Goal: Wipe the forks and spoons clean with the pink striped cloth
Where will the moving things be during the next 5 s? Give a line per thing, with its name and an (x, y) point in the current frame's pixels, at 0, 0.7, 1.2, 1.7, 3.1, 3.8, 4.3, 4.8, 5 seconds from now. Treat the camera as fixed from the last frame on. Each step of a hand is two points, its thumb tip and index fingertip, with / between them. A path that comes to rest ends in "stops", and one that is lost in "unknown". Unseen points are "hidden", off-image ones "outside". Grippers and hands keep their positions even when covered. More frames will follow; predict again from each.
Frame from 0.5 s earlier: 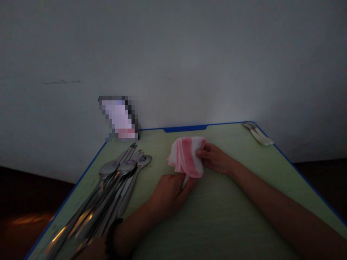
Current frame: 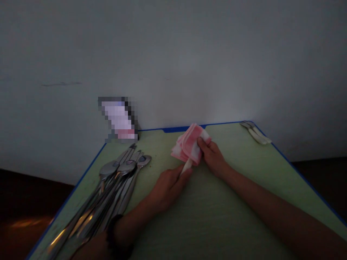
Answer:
pink and white striped cloth: (191, 144) (199, 142) (199, 143) (196, 147) (181, 186) (186, 161) (186, 168) (215, 166) (201, 171)
white-handled fork: (189, 162) (180, 151) (173, 151) (171, 178) (178, 171) (176, 148) (175, 137) (181, 138) (191, 144)
left hand: (190, 169)/(187, 183) (175, 158)/(182, 163) (173, 156)/(178, 159) (176, 157)/(178, 161) (172, 155)/(169, 161) (167, 140)/(163, 152) (166, 132)/(153, 154) (147, 125)/(142, 149) (162, 130)/(157, 158)
right hand: (199, 140)/(198, 150) (206, 139)/(201, 134) (207, 137)/(203, 136) (205, 140)/(200, 138) (188, 158)/(179, 165) (178, 151)/(185, 153) (172, 144)/(181, 150) (204, 155)/(204, 153) (192, 157)/(200, 157)

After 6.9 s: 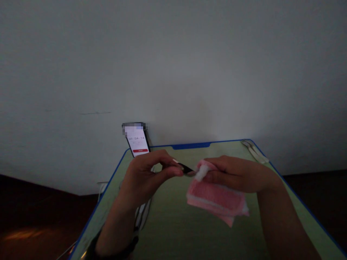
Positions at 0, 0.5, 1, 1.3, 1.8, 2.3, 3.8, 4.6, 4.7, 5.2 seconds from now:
pink and white striped cloth: (216, 196) (225, 178) (206, 189) (200, 179) (198, 180) (205, 177) (208, 142) (190, 146) (195, 149) (203, 157)
white-handled fork: (202, 174) (196, 160) (198, 170) (195, 162) (191, 159) (183, 149) (178, 147) (185, 162) (188, 164) (193, 167)
left hand: (180, 169)/(177, 170) (173, 163)/(172, 165) (183, 165)/(185, 163) (189, 157)/(188, 147) (184, 152)/(181, 140) (187, 155)/(189, 145) (182, 153)/(185, 153) (193, 166)/(194, 175) (194, 169)/(194, 177) (196, 174)/(193, 179)
right hand: (205, 179)/(205, 184) (219, 164)/(215, 169) (194, 174)/(198, 180) (191, 165)/(193, 167) (191, 163)/(193, 167) (200, 165)/(199, 162) (216, 131)/(201, 128) (195, 144)/(195, 153) (198, 147)/(198, 156) (201, 152)/(203, 163)

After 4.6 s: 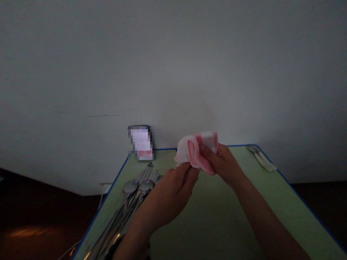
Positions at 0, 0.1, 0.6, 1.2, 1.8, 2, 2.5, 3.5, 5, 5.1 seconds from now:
pink and white striped cloth: (196, 151) (201, 154) (209, 163) (207, 163) (208, 162) (208, 163) (208, 161) (214, 165) (217, 196) (218, 194)
white-handled fork: (190, 167) (193, 170) (199, 173) (198, 173) (198, 173) (198, 172) (199, 173) (205, 177) (200, 183) (197, 179)
left hand: (199, 171)/(200, 181) (200, 175)/(200, 183) (202, 180)/(199, 185) (201, 180)/(199, 183) (201, 179)/(199, 185) (200, 179)/(198, 183) (206, 190)/(198, 184) (209, 188)/(205, 183) (199, 187)/(203, 183) (198, 184)/(203, 178)
right hand: (201, 149)/(201, 158) (204, 152)/(204, 161) (207, 158)/(208, 169) (206, 158)/(207, 168) (206, 158)/(211, 171) (207, 158)/(212, 171) (207, 155)/(209, 167) (214, 167)/(212, 171) (210, 187)/(211, 191) (210, 183)/(209, 186)

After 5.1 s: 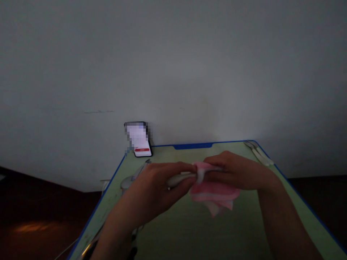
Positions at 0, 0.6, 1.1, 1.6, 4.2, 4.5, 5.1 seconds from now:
pink and white striped cloth: (214, 189) (212, 167) (218, 161) (214, 186) (197, 156) (197, 161) (198, 158)
white-handled fork: (193, 175) (190, 162) (189, 161) (193, 168) hidden (198, 176) (202, 173)
left hand: (193, 180)/(199, 173) (180, 170)/(184, 158) (180, 168)/(185, 159) (189, 174)/(192, 165) unknown
right hand: (206, 178)/(206, 182) (212, 156)/(204, 158) (223, 153)/(209, 152) (204, 177)/(205, 176) (202, 150)/(198, 158) (201, 156)/(197, 155) (203, 154)/(200, 156)

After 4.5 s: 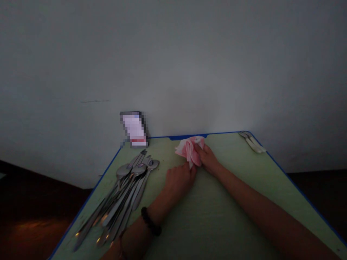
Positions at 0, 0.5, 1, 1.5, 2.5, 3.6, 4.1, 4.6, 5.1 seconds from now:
white-handled fork: (191, 163) (194, 159) (190, 155) (192, 156) (193, 156) (194, 163) (193, 161) stops
left hand: (194, 167)/(188, 169) (196, 166)/(198, 174) (193, 161)/(194, 171) (196, 164)/(194, 175) (195, 164)/(196, 173) (198, 169)/(197, 177) (197, 167)/(196, 175) stops
right hand: (193, 144)/(191, 144) (195, 141)/(193, 145) (193, 147)/(189, 149) (192, 145)/(188, 149) (201, 137)/(192, 145) (191, 147)/(191, 151) (194, 147)/(193, 149) (193, 145)/(190, 151) (192, 145)/(190, 150)

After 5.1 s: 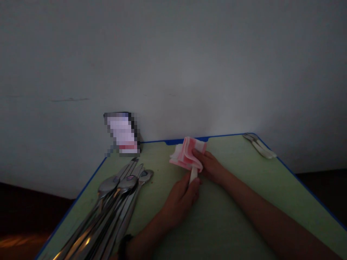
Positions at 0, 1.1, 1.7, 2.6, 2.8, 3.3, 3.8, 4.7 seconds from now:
pink and white striped cloth: (189, 153) (189, 154) (187, 149) (186, 155) (187, 157) (191, 148) (196, 146) (192, 149)
white-handled fork: (194, 170) (194, 171) (189, 166) (195, 176) (195, 176) (195, 166) (202, 165) (196, 164)
left hand: (199, 179)/(200, 187) (199, 179)/(200, 179) (194, 172)/(196, 177) (201, 185)/(197, 186) (200, 184)/(196, 186) (198, 178)/(197, 192) (201, 182)/(204, 186) (195, 178)/(203, 181)
right hand: (193, 152)/(190, 158) (193, 155)/(191, 154) (198, 147)/(196, 150) (194, 153)/(189, 150) (193, 155)/(190, 153) (201, 143)/(193, 149) (200, 144)/(198, 144) (198, 145)/(194, 151)

